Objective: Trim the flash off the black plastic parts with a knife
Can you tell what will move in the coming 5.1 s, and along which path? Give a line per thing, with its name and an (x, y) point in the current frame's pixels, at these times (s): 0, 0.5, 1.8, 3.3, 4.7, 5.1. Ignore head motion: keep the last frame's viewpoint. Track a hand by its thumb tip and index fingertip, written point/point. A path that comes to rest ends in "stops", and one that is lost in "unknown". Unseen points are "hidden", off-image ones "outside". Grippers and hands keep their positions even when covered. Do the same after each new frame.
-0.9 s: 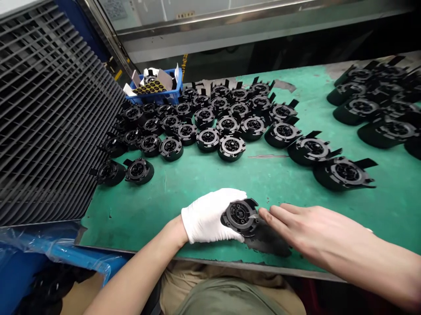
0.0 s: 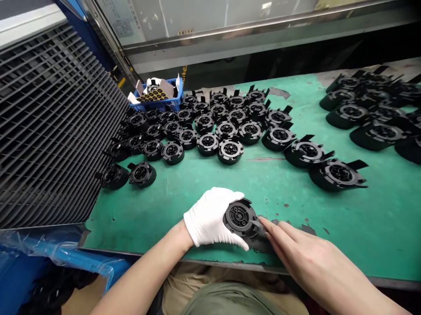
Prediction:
slim trimming knife: (264, 227) (263, 226) (264, 240) (278, 239) hidden (265, 244)
round black plastic part: (240, 218) (241, 219) (241, 224) (242, 224) stops
left hand: (255, 257)/(244, 205) (252, 253)/(246, 199) (245, 205)/(254, 205) (246, 204)/(251, 201) (253, 258)/(240, 212) (250, 257)/(239, 208)
right hand: (281, 236)/(261, 221) (295, 249)/(259, 224) (278, 249)/(259, 236) (289, 247)/(283, 245) unknown

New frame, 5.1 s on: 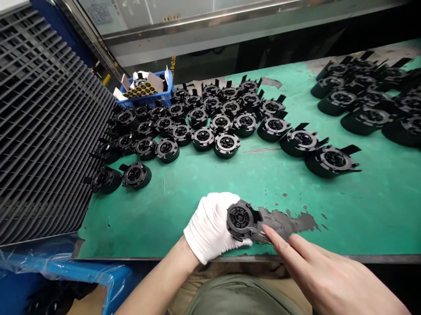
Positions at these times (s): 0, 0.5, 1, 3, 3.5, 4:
slim trimming knife: (266, 234) (266, 232) (293, 223) (278, 215) (280, 219) (282, 222)
round black plastic part: (242, 220) (241, 219) (238, 215) (261, 185) (227, 210) (214, 207)
left hand: (252, 248)/(238, 202) (252, 247)/(238, 200) (245, 247)/(235, 192) (250, 225)/(217, 181) (237, 232)/(223, 177) (215, 224)/(199, 184)
right hand: (312, 264)/(265, 225) (309, 256)/(261, 223) (281, 223)/(275, 224) (275, 189)/(270, 213) unknown

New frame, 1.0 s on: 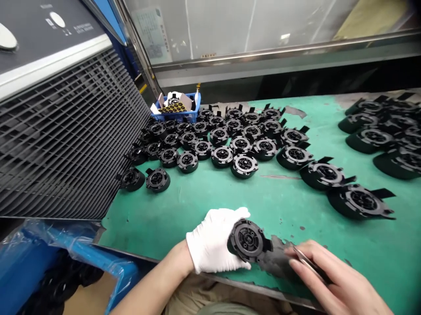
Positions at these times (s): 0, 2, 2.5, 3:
slim trimming knife: (309, 263) (293, 249) (295, 255) (297, 259)
round black plastic part: (248, 240) (276, 213) (238, 231) (224, 226)
left hand: (252, 277)/(247, 215) (260, 253)/(230, 200) (246, 257)/(236, 196) (223, 243)/(211, 199)
right hand: (295, 260)/(289, 260) (292, 220)/(283, 245) unknown

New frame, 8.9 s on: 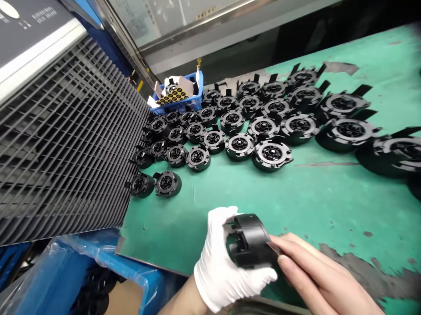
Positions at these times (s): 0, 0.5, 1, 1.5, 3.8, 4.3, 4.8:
slim trimming knife: (276, 250) (304, 243) (314, 256) (306, 253) (415, 156) (358, 192) (299, 228)
round black plastic part: (250, 241) (270, 247) (278, 254) (277, 254) hidden hidden hidden
round black plastic part: outside outside outside outside outside outside (290, 207)
left hand: (283, 280)/(237, 211) (277, 265)/(261, 235) (283, 270)/(259, 256) (289, 272)/(260, 258) unknown
right hand: (282, 265)/(259, 240) (305, 249)/(280, 220) (330, 275)/(297, 249) (319, 269)/(294, 242) outside outside (297, 227)/(287, 227)

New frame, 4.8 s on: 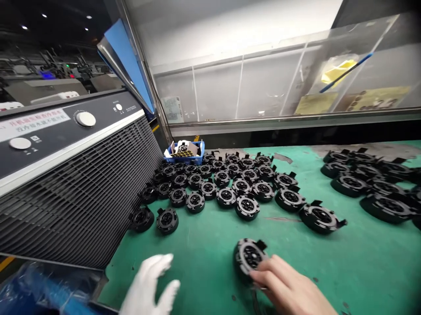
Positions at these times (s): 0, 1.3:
round black plastic part: (250, 258) (214, 239)
left hand: (184, 280)/(181, 253) (209, 226)/(213, 215)
right hand: (260, 284)/(253, 285) (287, 200)/(297, 199)

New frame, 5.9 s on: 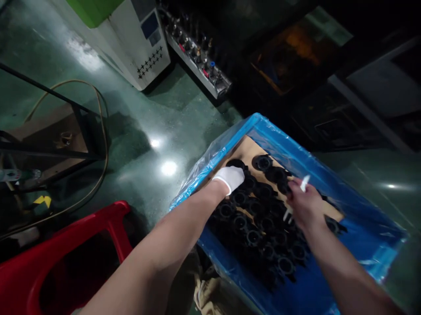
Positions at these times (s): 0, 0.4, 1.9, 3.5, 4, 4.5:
slim trimming knife: (297, 198) hidden hidden outside (265, 157) (258, 151)
round black plastic part: hidden hidden hidden outside (244, 155) (252, 156)
left hand: (247, 186)/(244, 177) (240, 223)/(245, 213) unknown

